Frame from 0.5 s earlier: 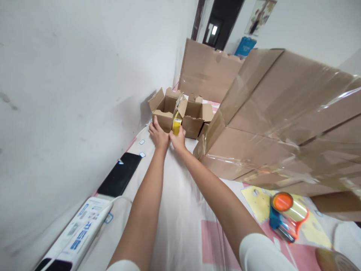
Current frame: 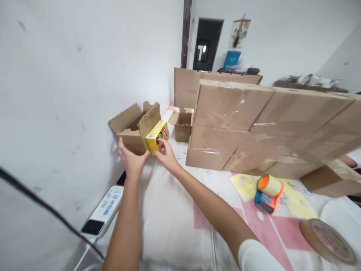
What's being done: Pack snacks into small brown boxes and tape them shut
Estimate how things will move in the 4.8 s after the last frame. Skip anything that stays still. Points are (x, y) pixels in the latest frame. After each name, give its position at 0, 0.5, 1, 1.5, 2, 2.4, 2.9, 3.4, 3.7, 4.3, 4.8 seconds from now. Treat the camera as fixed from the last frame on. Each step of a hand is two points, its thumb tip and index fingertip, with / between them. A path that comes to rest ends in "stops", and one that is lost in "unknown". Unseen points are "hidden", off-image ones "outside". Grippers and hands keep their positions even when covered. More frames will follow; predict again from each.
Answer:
small brown cardboard box: (135, 132) (194, 208) (238, 205) (235, 209) (237, 232) (247, 223) (246, 217) (239, 217) (240, 219) (257, 228) (260, 226)
yellow snack box: (157, 137) (232, 253) (255, 253) outside hidden (276, 212) (252, 209) (235, 208) (262, 225) hidden hidden
left hand: (149, 150)/(120, 137) (183, 241)/(158, 208) (217, 229)/(195, 187) (214, 228)/(195, 187) (216, 230)/(199, 190) (220, 237)/(200, 190) (220, 236)/(202, 191) (217, 230)/(199, 187) (220, 234)/(200, 189) (223, 208)/(216, 189) (238, 211)/(232, 197)
right hand: (154, 151)/(156, 140) outside outside outside/(258, 255) outside (291, 217)/(283, 200) unknown

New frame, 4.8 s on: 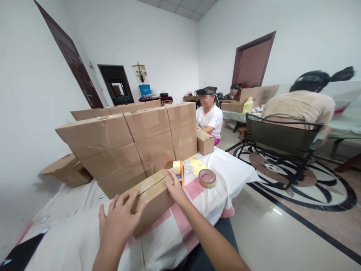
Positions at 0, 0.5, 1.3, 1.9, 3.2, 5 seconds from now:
small brown cardboard box: (150, 199) (148, 198) (139, 196) (136, 206) stops
orange and blue tape dispenser: (178, 170) (178, 170) (178, 176) (179, 219) (184, 213) (196, 180)
left hand: (139, 201)/(137, 194) (156, 197)/(148, 188) (145, 198)/(138, 189) (175, 209)/(171, 183) (184, 236)/(185, 236) (144, 252)/(137, 238)
right hand: (166, 182)/(165, 169) (167, 183)/(166, 171) (177, 171)/(177, 170) (177, 207)/(169, 192) (192, 204)/(184, 195) (202, 170)/(195, 171)

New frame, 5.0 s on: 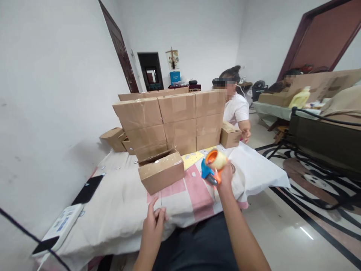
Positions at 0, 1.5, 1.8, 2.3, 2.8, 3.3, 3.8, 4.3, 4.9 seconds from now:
orange and blue tape dispenser: (213, 166) (196, 158) stops
small white label sticker: hidden hidden hidden hidden hidden hidden (224, 150) (221, 145) (194, 161)
left hand: (164, 205)/(159, 195) (159, 178)/(155, 162) (156, 178)/(158, 164) (159, 177)/(161, 163) (164, 174)/(165, 161) (167, 173)/(166, 162) (168, 172)/(167, 160) (164, 172)/(165, 162) (160, 179)/(163, 166)
right hand: (222, 158)/(215, 158) (158, 157)/(160, 159) (159, 159)/(160, 160) (160, 158)/(162, 159) (162, 156)/(166, 149) (221, 145)/(220, 145) (224, 150)/(225, 150) (222, 144)/(222, 146) (194, 159)/(193, 164)

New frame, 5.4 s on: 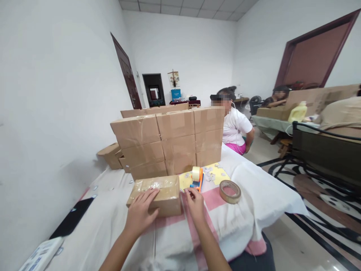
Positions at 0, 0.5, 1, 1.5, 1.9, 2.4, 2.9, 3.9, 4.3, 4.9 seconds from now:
small brown cardboard box: (156, 196) (157, 200) (157, 202) (156, 202) (153, 205) (143, 206) (140, 209) (167, 191) (236, 156) (233, 157)
small white label sticker: (187, 190) (186, 190) (184, 189) (184, 193) (183, 197) hidden hidden hidden hidden hidden
left hand: (154, 207)/(159, 192) (156, 213)/(162, 200) (158, 210)/(163, 198) (159, 209)/(162, 198) (155, 210)/(157, 198) (171, 214)/(163, 207) (168, 214)/(159, 206) (183, 211)/(172, 197) (245, 170)/(239, 156) (246, 167)/(242, 157)
right hand: (186, 190)/(183, 194) (186, 191)/(183, 190) (186, 194)/(180, 188) (189, 204)/(181, 195) (186, 212)/(177, 203) (178, 222)/(169, 211) (176, 222)/(167, 212) (188, 211)/(190, 192) (248, 170)/(250, 165) (249, 172)/(256, 165)

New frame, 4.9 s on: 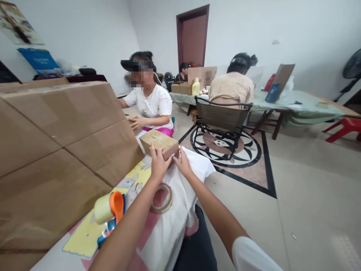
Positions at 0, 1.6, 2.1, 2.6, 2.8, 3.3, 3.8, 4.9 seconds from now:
left hand: (171, 155)/(165, 146) outside unknown

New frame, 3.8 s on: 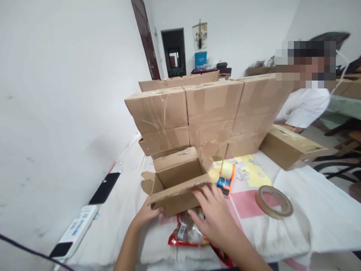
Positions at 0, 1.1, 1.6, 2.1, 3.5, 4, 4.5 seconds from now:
small brown cardboard box: (179, 184) hidden (187, 190) (184, 185) (186, 181) (187, 185) (191, 186)
red snack bag: (189, 230) (183, 178) (188, 196) (188, 196) hidden hidden hidden
right hand: (191, 211)/(190, 197) (194, 180)/(186, 177) (236, 175)/(229, 166) (222, 196)/(211, 180) unknown

